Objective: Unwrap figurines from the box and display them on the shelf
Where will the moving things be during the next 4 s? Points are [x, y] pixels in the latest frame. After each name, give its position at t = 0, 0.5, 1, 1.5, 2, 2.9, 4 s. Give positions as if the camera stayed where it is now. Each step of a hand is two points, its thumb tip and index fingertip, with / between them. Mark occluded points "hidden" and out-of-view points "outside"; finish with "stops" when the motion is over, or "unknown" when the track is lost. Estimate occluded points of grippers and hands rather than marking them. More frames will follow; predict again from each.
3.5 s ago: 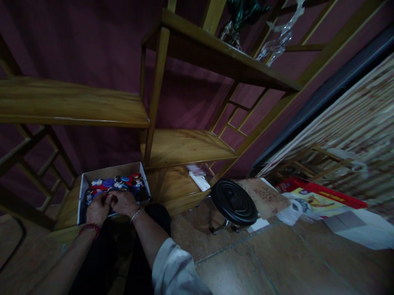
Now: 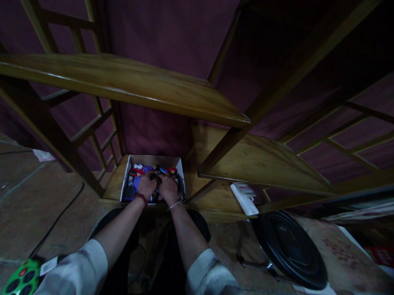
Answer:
left hand: [154, 179]/[153, 173] [156, 182]/[159, 178] [157, 182]/[160, 179] [159, 186]/[162, 182] [156, 186]/[159, 180] [156, 184]/[159, 181] [155, 176]/[157, 175]

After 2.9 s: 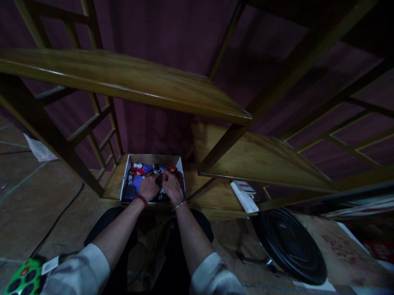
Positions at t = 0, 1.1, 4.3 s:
left hand: [156, 183]/[159, 180] [154, 175]/[157, 174] unknown

